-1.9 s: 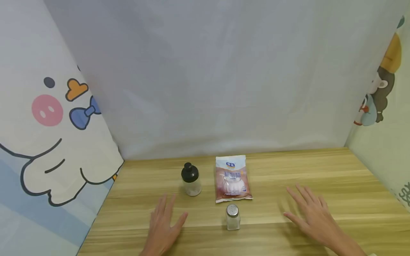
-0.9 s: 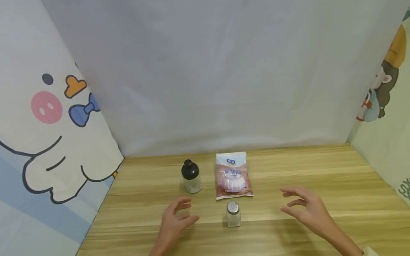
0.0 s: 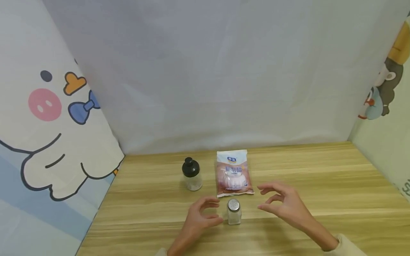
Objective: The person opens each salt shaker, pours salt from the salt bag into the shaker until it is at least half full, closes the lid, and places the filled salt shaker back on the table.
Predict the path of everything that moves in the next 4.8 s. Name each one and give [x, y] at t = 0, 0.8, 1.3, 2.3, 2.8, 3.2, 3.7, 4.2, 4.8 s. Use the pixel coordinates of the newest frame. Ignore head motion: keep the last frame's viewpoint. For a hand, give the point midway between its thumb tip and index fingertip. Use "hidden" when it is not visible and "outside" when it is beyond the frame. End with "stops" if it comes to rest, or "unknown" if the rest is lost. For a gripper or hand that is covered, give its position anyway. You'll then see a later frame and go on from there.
left hand: [217, 204] [226, 206] stops
right hand: [252, 193] [230, 199] [225, 203] stops

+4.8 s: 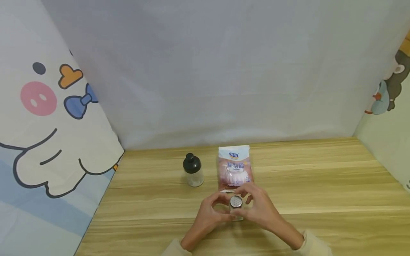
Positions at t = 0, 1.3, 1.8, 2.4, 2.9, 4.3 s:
silver perforated shaker lid: [236, 202] [236, 201] [236, 201] [237, 201] [237, 201] [259, 208]
right hand: [229, 199] [229, 198] [228, 200] [229, 198] [230, 197] [249, 204]

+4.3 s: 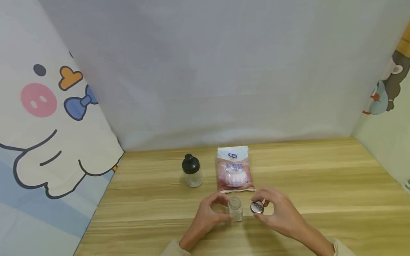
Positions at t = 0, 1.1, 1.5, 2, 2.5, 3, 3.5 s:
silver perforated shaker lid: [257, 207] [283, 234] [288, 243] [286, 247] stops
left hand: [228, 204] [228, 205] [228, 205] [228, 205] [213, 194] [200, 186] [190, 181]
right hand: [248, 204] [272, 229] [274, 240] [272, 242] [274, 211] [267, 189] [259, 173]

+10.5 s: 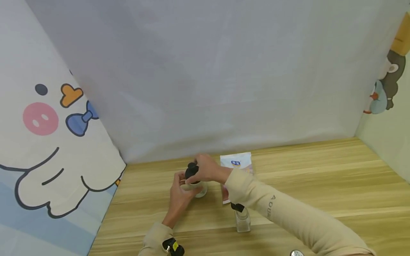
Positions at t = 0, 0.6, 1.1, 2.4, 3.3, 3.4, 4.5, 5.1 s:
black domed shaker lid: [193, 172] [194, 170] [198, 168] [255, 175] [283, 195] [286, 197] [301, 233] [300, 235]
left hand: [193, 177] [193, 177] [194, 177] [200, 174] [221, 177] [222, 178] [225, 179] [221, 164]
right hand: [189, 173] [191, 170] [195, 167] [248, 172] [276, 192] [278, 194] [293, 227] [286, 204]

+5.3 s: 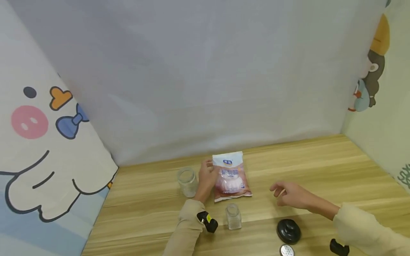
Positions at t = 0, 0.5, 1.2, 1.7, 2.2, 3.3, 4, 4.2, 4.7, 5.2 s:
pink and white salt bag: [231, 176] [231, 175] [231, 176] [230, 176] [230, 178] [236, 174] [250, 168] [253, 169] [256, 177] [255, 183]
left hand: [212, 162] [211, 157] [213, 154] [217, 154] [221, 160] [221, 153] [222, 155] [224, 159] [221, 173] [219, 183]
right hand: [268, 194] [247, 184] [240, 188] [241, 188] [243, 186] [249, 180] [269, 167] [275, 169] [282, 170] [282, 171]

